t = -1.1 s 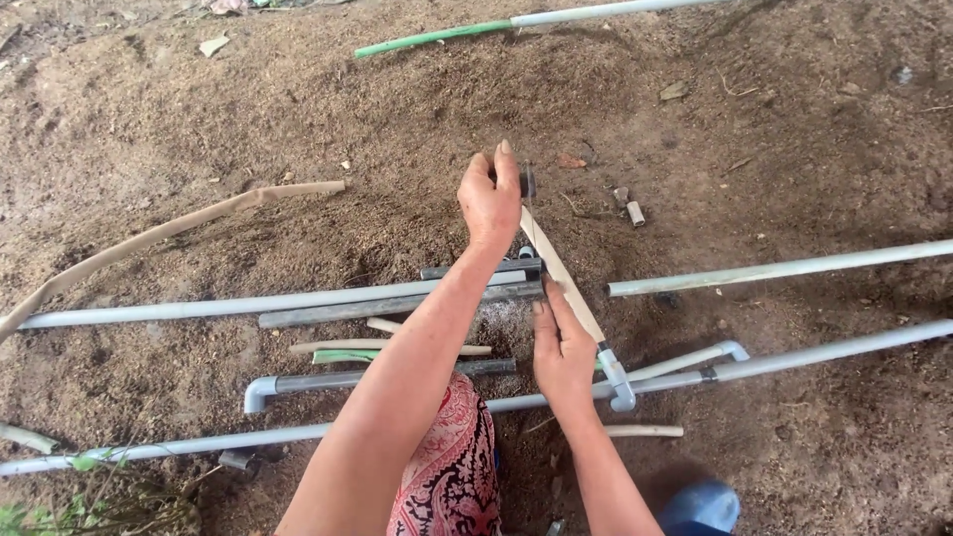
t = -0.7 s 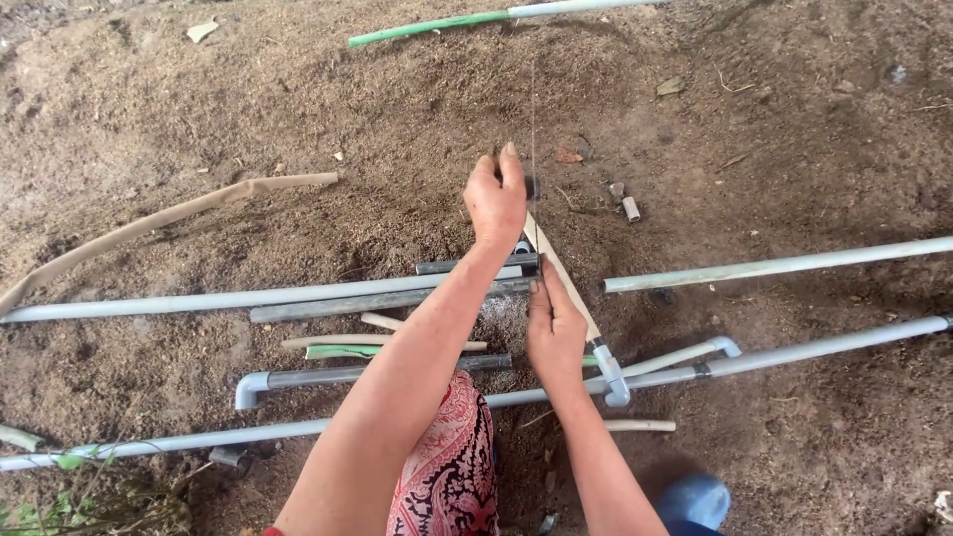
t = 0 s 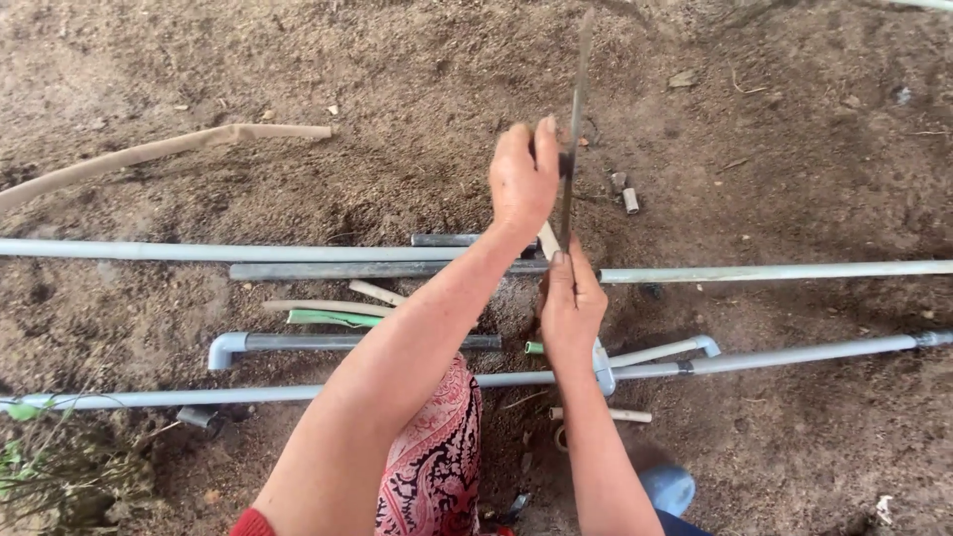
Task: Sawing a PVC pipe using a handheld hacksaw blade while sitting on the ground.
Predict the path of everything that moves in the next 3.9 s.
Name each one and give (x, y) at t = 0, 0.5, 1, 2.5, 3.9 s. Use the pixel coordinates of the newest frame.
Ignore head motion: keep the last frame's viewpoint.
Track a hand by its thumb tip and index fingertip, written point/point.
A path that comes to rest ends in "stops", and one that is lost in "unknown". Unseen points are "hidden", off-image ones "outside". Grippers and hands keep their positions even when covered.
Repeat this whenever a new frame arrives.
thin metal hacksaw blade: (573, 137) (549, 180) (553, 197) (563, 192) (544, 187)
short dark PVC pipe piece: (563, 164) (539, 145) (549, 154) (552, 148) (531, 139)
left hand: (553, 123)/(546, 150) (516, 109)/(524, 133) (532, 110)/(531, 142) (534, 111)/(536, 142) (502, 104)/(515, 129)
right hand: (565, 261)/(566, 235) (547, 288)/(553, 261) (543, 306)/(550, 278) (565, 307)/(565, 281) (555, 305)/(559, 271)

